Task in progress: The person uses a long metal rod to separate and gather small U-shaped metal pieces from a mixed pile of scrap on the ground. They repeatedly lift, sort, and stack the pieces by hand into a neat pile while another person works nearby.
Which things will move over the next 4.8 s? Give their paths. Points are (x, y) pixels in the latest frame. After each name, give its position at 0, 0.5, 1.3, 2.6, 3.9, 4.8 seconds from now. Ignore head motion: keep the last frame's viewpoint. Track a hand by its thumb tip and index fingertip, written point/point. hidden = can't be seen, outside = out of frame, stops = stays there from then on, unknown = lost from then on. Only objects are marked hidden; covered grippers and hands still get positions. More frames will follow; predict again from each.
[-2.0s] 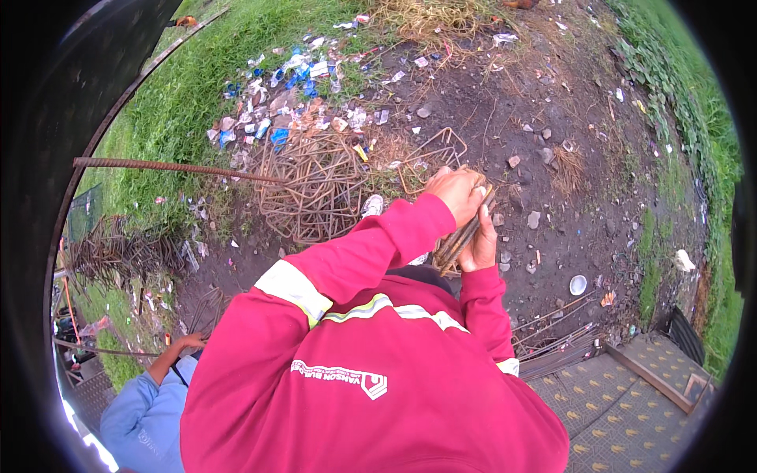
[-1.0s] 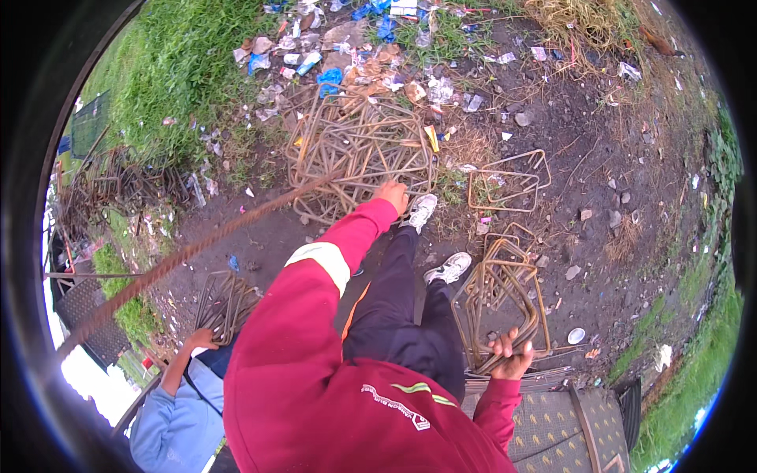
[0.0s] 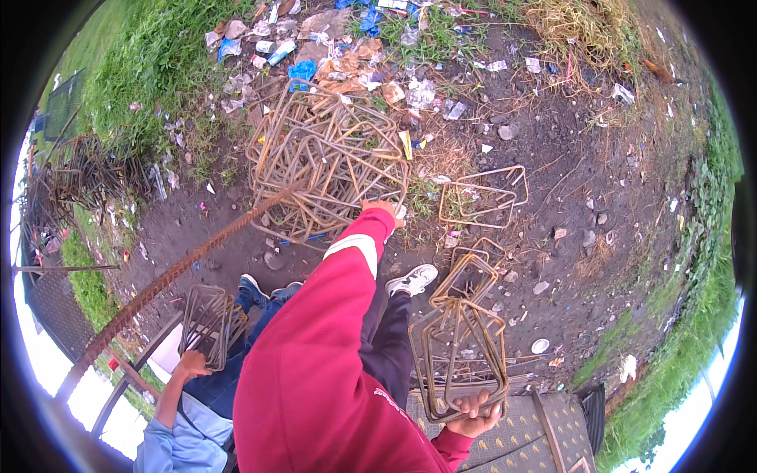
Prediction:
bundle of rusty rebar stirrups: (459, 361) (461, 389) (482, 415) (486, 456) (495, 434) (488, 449)
rusty rebar stirrup: (381, 183) (362, 157) hidden (511, 434) (504, 388) (476, 443)
left hand: (401, 223)/(382, 206) (369, 188)/(362, 184) unknown
right hand: (499, 405)/(484, 400) (505, 424)/(489, 420) (540, 428)/(512, 408) (507, 456)/(491, 434) (516, 430)/(505, 410) (529, 449)/(504, 436)

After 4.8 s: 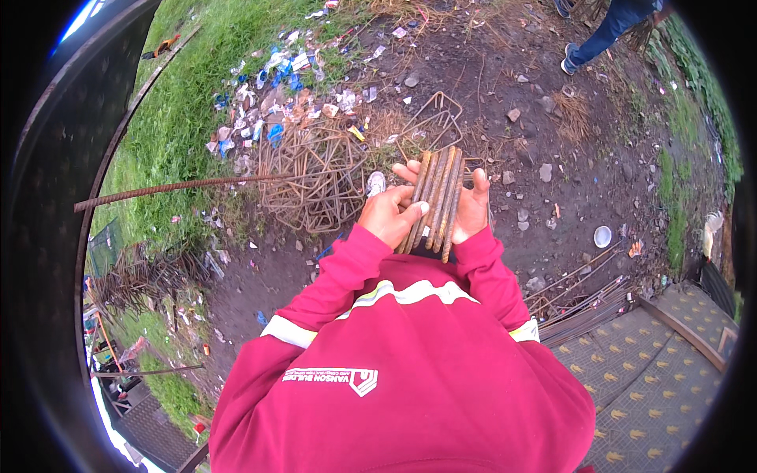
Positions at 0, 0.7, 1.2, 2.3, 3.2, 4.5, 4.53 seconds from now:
bundle of rusty rebar stirrups: (440, 201) (426, 205) (401, 209) (384, 185) (407, 197) (351, 194) (352, 195)
rusty rebar stirrup: hidden hidden (328, 156) (58, 230) (379, 156) hidden hidden
left hand: (422, 208)/(418, 197) (394, 217)/(383, 198) (358, 165)/(357, 164) (71, 290)/(83, 288) (356, 175)/(357, 184) (315, 197)/(316, 187) (316, 196)/(317, 188)
right hand: (483, 167)/(417, 160) (457, 174)/(417, 176) (438, 217)/(421, 220) (448, 167)/(413, 143) (446, 183)/(396, 173) (379, 204)/(368, 201) (379, 205)/(369, 201)

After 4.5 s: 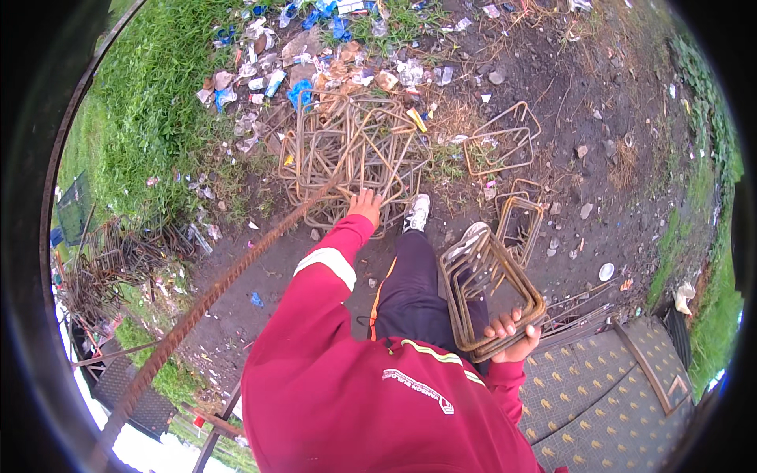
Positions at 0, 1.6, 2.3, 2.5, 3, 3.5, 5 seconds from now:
bundle of rusty rebar stirrups: (491, 293) (545, 359) (560, 313) (533, 275) (488, 234) (485, 234) (496, 252)
grey rectangular rebar stirrup: (498, 151) (498, 151) (498, 151) (498, 151) (498, 151) (507, 141) (522, 185)
rusty rectangular rebar stirrup: (509, 130) (509, 130) (509, 130) (509, 130) (509, 130) (509, 130) (530, 198)
right hand: (532, 328)/(519, 317) (582, 342)/(564, 343) (560, 319)/(549, 301) (539, 305)/(525, 294) (491, 261)/(482, 248) (482, 256)/(471, 245) (491, 275)/(488, 255)

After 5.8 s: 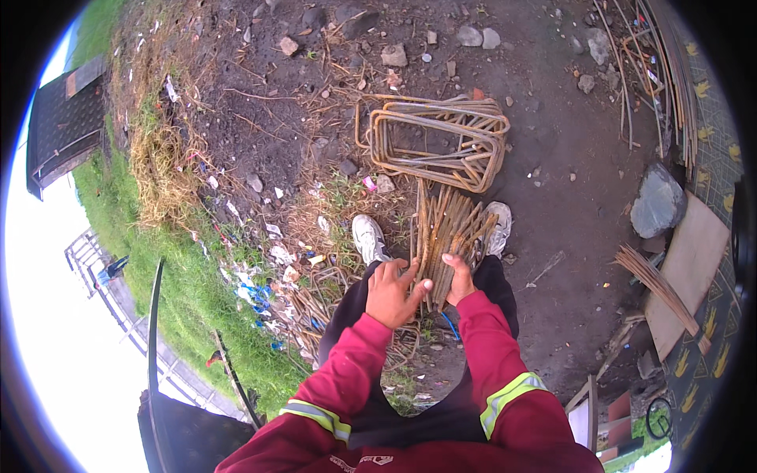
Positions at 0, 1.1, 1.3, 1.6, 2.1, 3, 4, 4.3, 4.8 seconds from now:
bundle of rusty rebar stirrups: (447, 242) (419, 230) (420, 232) (422, 227) (439, 242) (455, 259) (524, 275) (532, 287) (549, 340)
stack of rectangular rebar stirrups: (435, 142) (435, 142) (435, 142) (435, 142) (440, 144) (472, 189) (517, 188) (530, 183) (546, 203)
left hand: (421, 278)/(408, 258) (352, 110)/(348, 111) (367, 114)/(355, 117) (375, 119)/(357, 122) (355, 115)/(391, 142) (446, 177)/(445, 184) (560, 190)/(537, 212) (576, 169)/(549, 176) (568, 209)/(559, 230)
right hand: (448, 256)/(423, 256) (434, 263)/(409, 261) (438, 267)/(411, 264) (455, 261)/(420, 262) (485, 297)/(441, 290) (500, 288)/(459, 267) (552, 313)/(529, 273) (565, 336)/(552, 299) (567, 383)/(571, 379)

